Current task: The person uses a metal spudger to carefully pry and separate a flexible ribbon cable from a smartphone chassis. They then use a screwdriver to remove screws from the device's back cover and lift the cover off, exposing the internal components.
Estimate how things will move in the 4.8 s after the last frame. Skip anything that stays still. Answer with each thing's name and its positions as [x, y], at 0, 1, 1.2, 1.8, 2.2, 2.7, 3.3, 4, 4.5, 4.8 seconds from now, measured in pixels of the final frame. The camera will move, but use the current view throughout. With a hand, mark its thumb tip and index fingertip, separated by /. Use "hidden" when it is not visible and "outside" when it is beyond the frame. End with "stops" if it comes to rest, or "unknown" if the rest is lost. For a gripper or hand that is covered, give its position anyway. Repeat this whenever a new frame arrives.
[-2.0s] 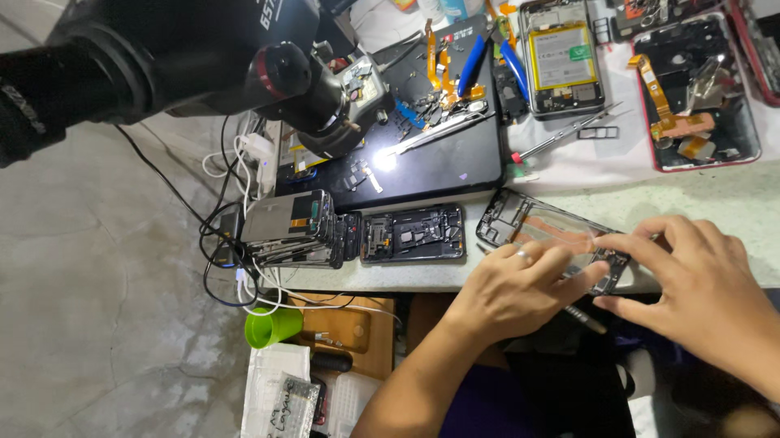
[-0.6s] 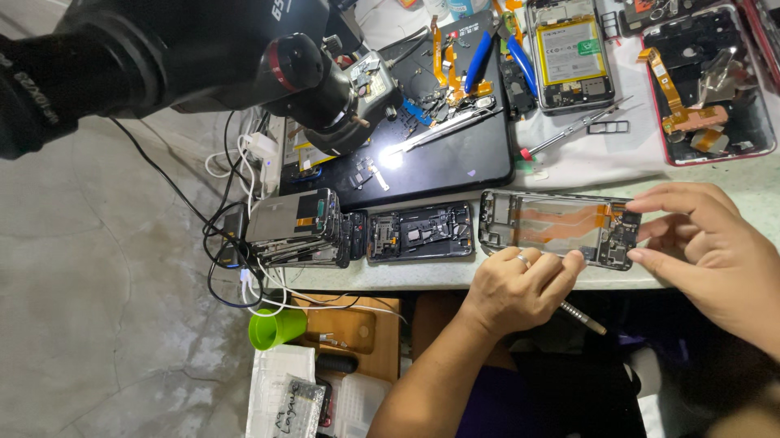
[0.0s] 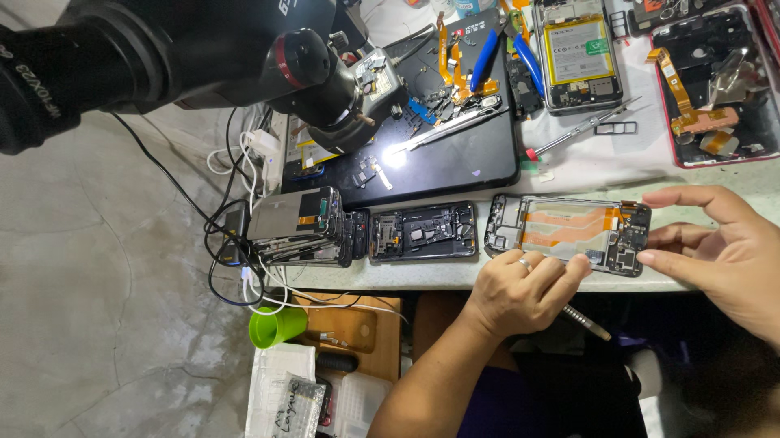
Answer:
metal spudger: [574, 314] [575, 316] [576, 316] [576, 316] [577, 317] [528, 323] [568, 304] [581, 315] [581, 302] [578, 301]
left hand: [576, 271]/[584, 257] [585, 273]/[584, 260] [585, 273]/[583, 262] [583, 272]/[582, 261] [580, 273]/[586, 263] [581, 330]/[573, 263] [601, 289]/[604, 276] [611, 293]/[611, 285] [610, 279]/[606, 268] [604, 274]/[600, 266]
right hand: [648, 258]/[650, 204] [657, 256]/[655, 208] [656, 256]/[655, 208] [656, 257]/[655, 209] [656, 256]/[655, 209] [661, 253]/[655, 211] [663, 249]/[660, 210] [659, 252]/[656, 213] stops

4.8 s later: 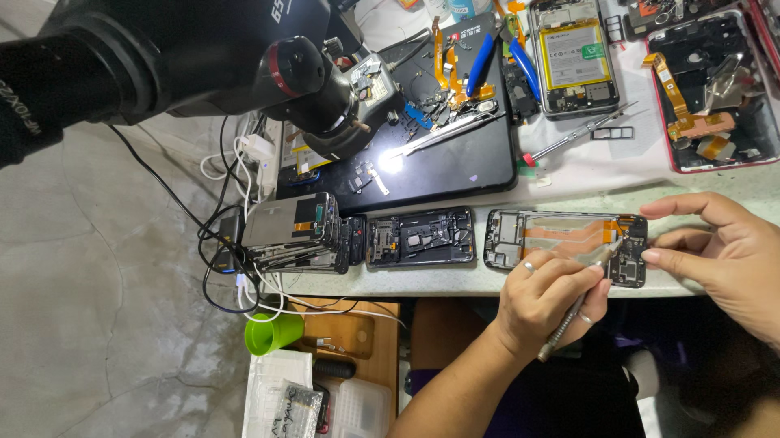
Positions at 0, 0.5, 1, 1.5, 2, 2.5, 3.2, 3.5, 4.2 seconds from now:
metal spudger: [576, 305] [571, 302] [573, 304] [567, 299] [549, 197] [577, 168] [595, 156] [603, 150] [607, 150]
left hand: [602, 278]/[598, 270] [595, 272]/[591, 268] [601, 277]/[594, 271] [608, 278]/[598, 263] [556, 198]/[521, 167] [603, 175]/[543, 118] [620, 176]/[572, 97] [628, 165]/[586, 94] [633, 164]/[593, 108]
right hand: [652, 257]/[650, 216] [652, 259]/[652, 215] [652, 260]/[643, 218] [649, 261]/[631, 218] [649, 260]/[633, 212] [647, 256]/[633, 210] [653, 254]/[638, 212] stops

